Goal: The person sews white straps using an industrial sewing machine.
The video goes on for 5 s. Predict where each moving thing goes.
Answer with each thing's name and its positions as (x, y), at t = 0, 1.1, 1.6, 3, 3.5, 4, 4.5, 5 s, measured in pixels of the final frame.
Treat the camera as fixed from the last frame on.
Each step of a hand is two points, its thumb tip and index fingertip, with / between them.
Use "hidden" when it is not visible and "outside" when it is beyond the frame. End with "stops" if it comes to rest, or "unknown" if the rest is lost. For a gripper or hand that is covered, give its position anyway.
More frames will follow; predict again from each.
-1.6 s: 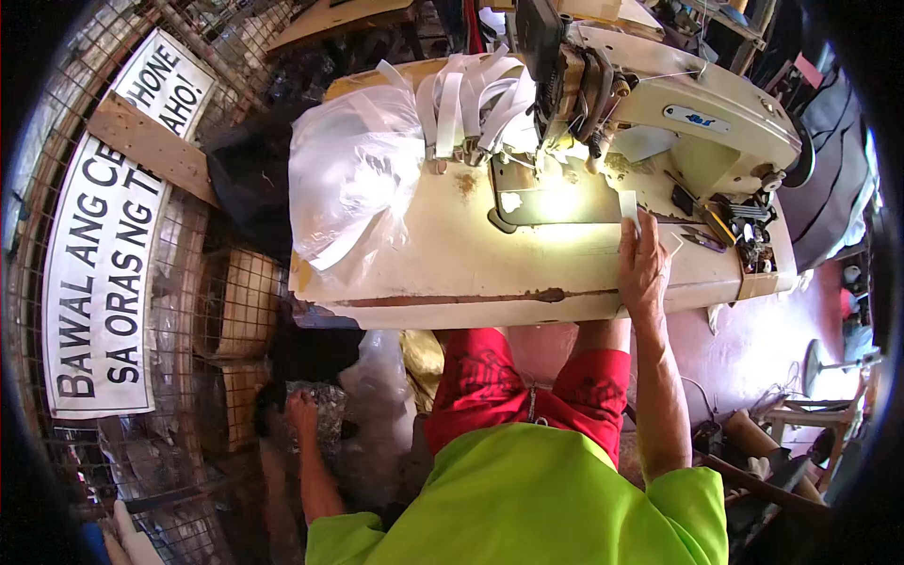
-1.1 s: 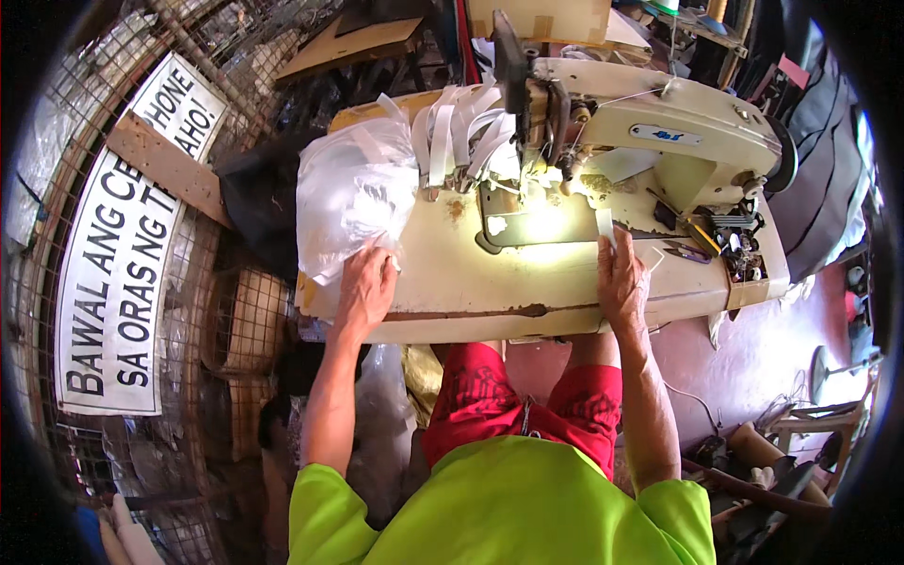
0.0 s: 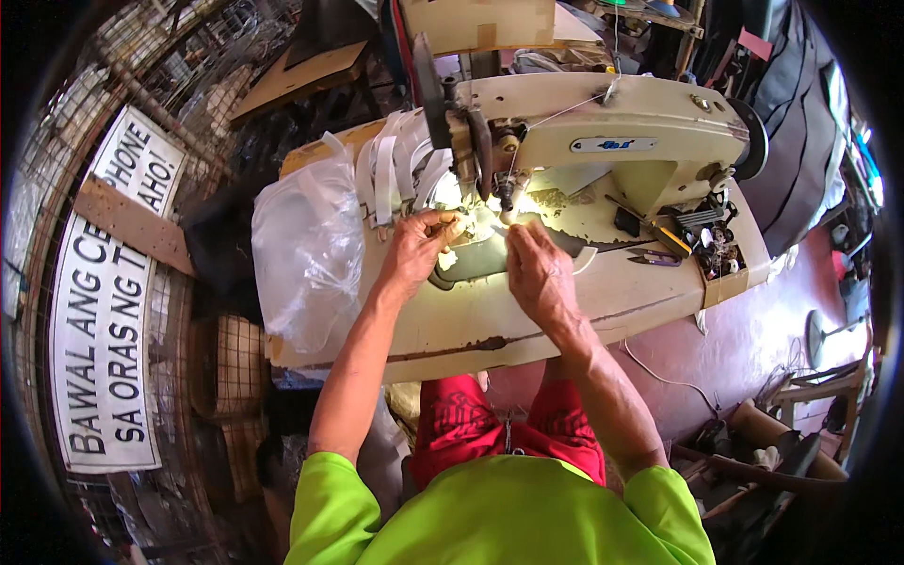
white strap: (559, 256) (542, 253) (540, 254) (540, 252) (538, 252) (541, 252) (552, 260) (455, 289)
metal suspender clip: (459, 223) (464, 231) (466, 229) (482, 238) (480, 242) (487, 247) (484, 248) (484, 239)
left hand: (461, 228)/(463, 226) (461, 233)/(466, 225) (459, 228)/(469, 221) (481, 247)/(480, 230) (483, 256)/(478, 232) (486, 258)/(487, 243) (481, 260)/(484, 233) (492, 257)/(502, 251)

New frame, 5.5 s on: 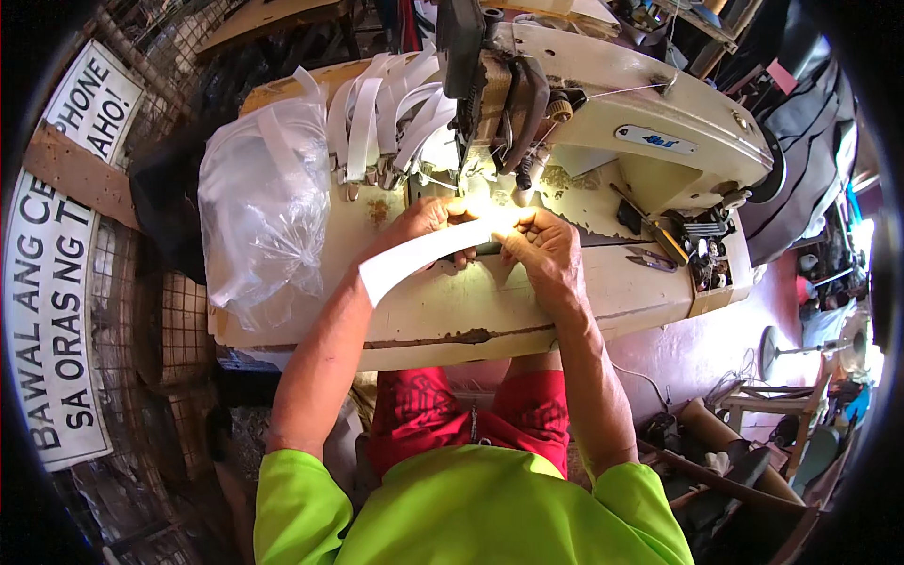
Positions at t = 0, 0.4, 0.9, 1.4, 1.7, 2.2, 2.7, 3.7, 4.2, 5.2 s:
white strap: (421, 251) (413, 252) (414, 274) (417, 264) (529, 296) (485, 308) (443, 285) (424, 280) (415, 254) (443, 286)
left hand: (471, 230)/(488, 224) (478, 229)/(485, 217) (493, 238)/(492, 223) (498, 242)/(494, 239) (491, 238)/(491, 234) (496, 243)/(489, 242) (494, 243)/(495, 235) (488, 234)/(492, 227) (480, 225)/(488, 222) (481, 230)/(485, 221)

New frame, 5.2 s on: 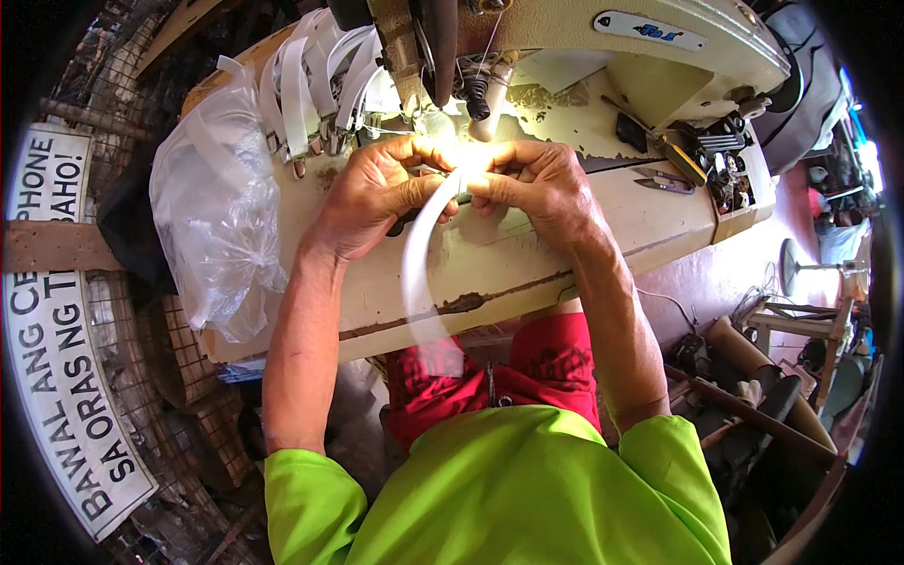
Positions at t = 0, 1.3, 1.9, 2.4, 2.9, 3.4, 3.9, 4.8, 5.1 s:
white strap: (415, 254) (503, 262) (536, 235) (495, 190) (490, 179) (499, 167) (488, 162) (502, 149) (503, 148)
metal suspender clip: hidden (454, 188) (443, 188) (422, 172) (420, 161) (420, 161) (421, 166) stops
left hand: (445, 179)/(451, 166) (457, 191)/(454, 180) (455, 186)/(448, 178) (426, 175)/(425, 152) (415, 168)/(423, 144) (416, 172)/(429, 156) (414, 175)/(427, 158) (414, 179)/(432, 164) (416, 184)/(431, 164)
right hand: (474, 184)/(477, 184) (472, 199)/(469, 190) (465, 203)/(463, 196) (447, 173)/(445, 164) (444, 157)/(444, 149) (443, 146)/(440, 145) (435, 155)/(437, 151) (456, 177)/(448, 159) (451, 179)/(445, 163)

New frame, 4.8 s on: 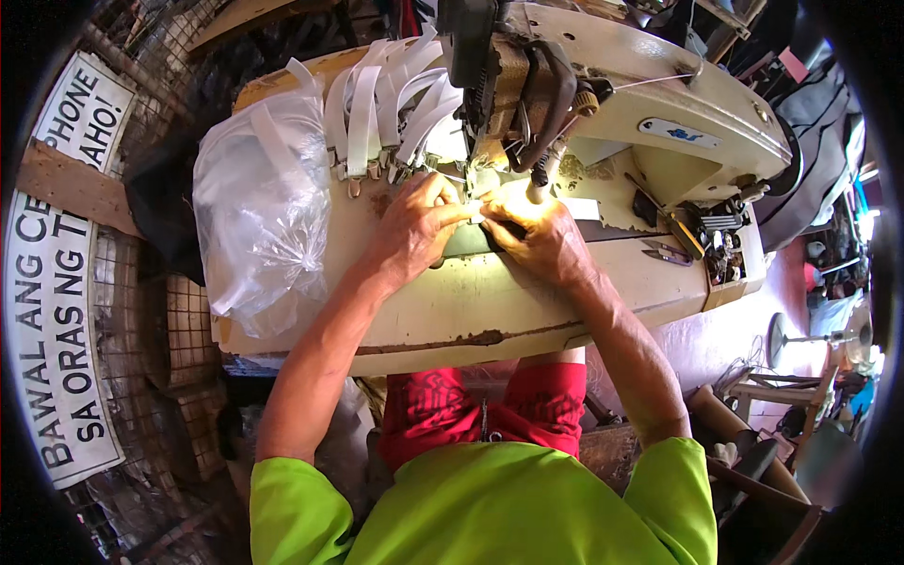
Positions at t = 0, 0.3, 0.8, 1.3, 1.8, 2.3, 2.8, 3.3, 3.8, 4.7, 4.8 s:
white strap: (537, 209) (538, 208) (533, 195) (532, 194) (534, 193) (534, 189) (532, 188) (526, 186) (527, 191) (530, 190) (530, 182)
left hand: (457, 221)/(475, 211) (457, 226)/(475, 211) (449, 209)/(471, 195) (446, 202)/(461, 191) (450, 205)/(472, 192) (449, 204)/(467, 191) (449, 203)/(465, 192) (455, 203)/(462, 194) (449, 208)/(465, 197) (449, 206)/(460, 195) (450, 201)/(461, 189)
right hand: (493, 226)/(489, 209) (489, 228)/(487, 213) (491, 212)/(493, 202) (488, 207)/(492, 195) (487, 204)/(491, 195) (484, 202)/(490, 191) (515, 216)/(516, 197) (684, 234)/(707, 218) (683, 236)/(702, 220) (491, 202)/(496, 195) (493, 198)/(497, 191)

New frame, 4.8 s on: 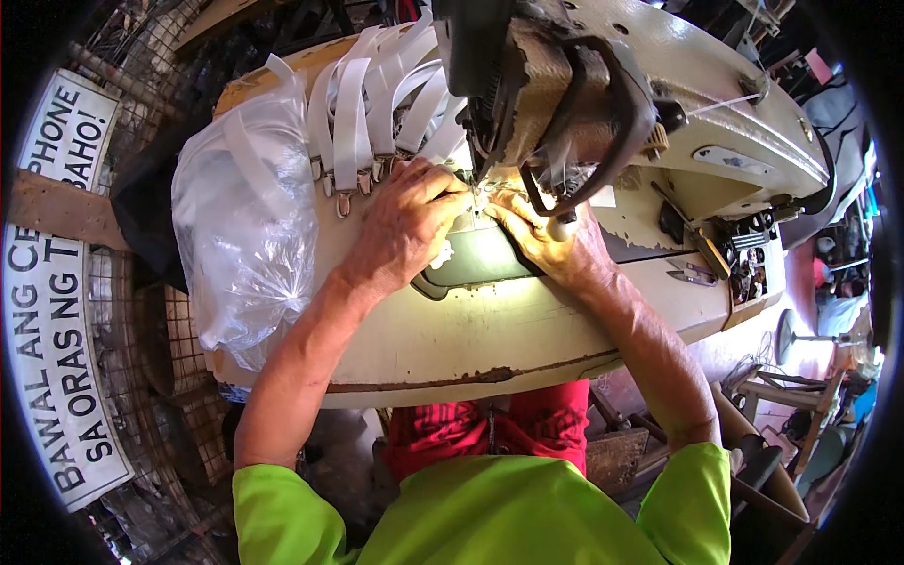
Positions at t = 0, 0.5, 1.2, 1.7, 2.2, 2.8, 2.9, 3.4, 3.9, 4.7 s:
white strap: (547, 195) (548, 188) (545, 183) (546, 183) (544, 186) (545, 182) (543, 182) (510, 170) (434, 126) (425, 148)
black sewing machine handwheel: (822, 184) (822, 184) (822, 184) (822, 184) (822, 184) (822, 184) (825, 167) (821, 164) (817, 171) (816, 178)
left hand: (454, 217)/(467, 203) (453, 215)/(467, 202) (449, 206)/(464, 191) (449, 206)/(464, 192) (451, 214)/(467, 196) (450, 210)/(469, 193) (450, 208)/(467, 188) (454, 204)/(460, 172) (411, 173)/(411, 156) (435, 384)/(433, 365)
right hand: (503, 213)/(508, 204) (523, 223)/(513, 197) (718, 262)/(747, 244) (718, 264)/(728, 244) (720, 265)/(729, 246) (799, 217)/(822, 202) (826, 172)/(835, 157) (826, 182)/(817, 175) (818, 151)/(814, 145) (649, 252)/(647, 238)

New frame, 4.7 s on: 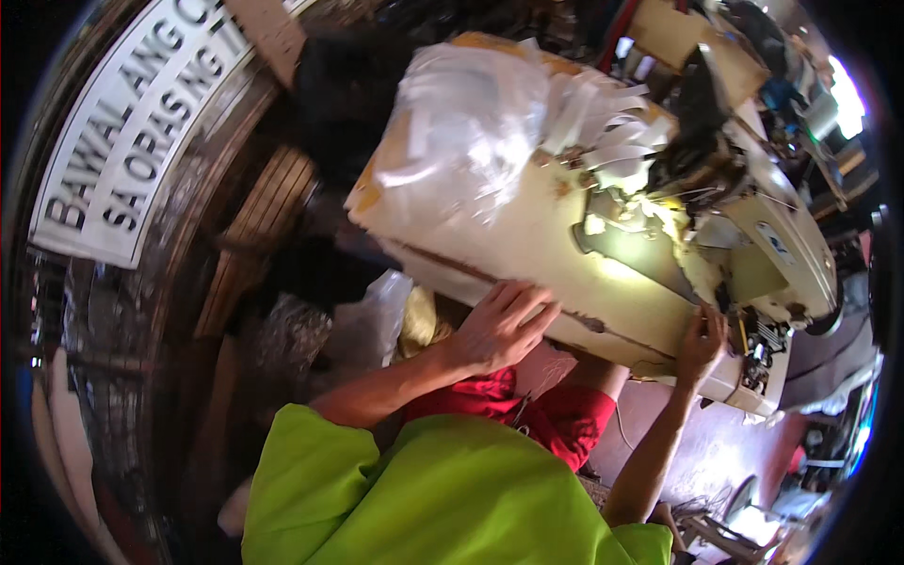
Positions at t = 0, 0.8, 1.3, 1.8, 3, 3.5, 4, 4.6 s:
white strap: hidden hidden hidden hidden (679, 302) (660, 278) (654, 279) (644, 300)
metal suspender clip: hidden hidden hidden hidden (575, 227) (605, 223) (614, 229) (606, 233)
left hand: (533, 322)/(550, 301) (308, 322)/(307, 311) (291, 327)/(291, 322) (300, 317)/(300, 309) (569, 233)/(569, 222) (598, 223)/(602, 212) (595, 242)/(614, 229) (600, 231)/(610, 223)
right hand: (702, 311)/(703, 301) (696, 310)/(698, 297) (446, 218)/(430, 189) (424, 197)/(418, 180) (648, 275)/(645, 251) (619, 241)/(621, 236) (611, 257)/(617, 236) (612, 262)/(614, 262)

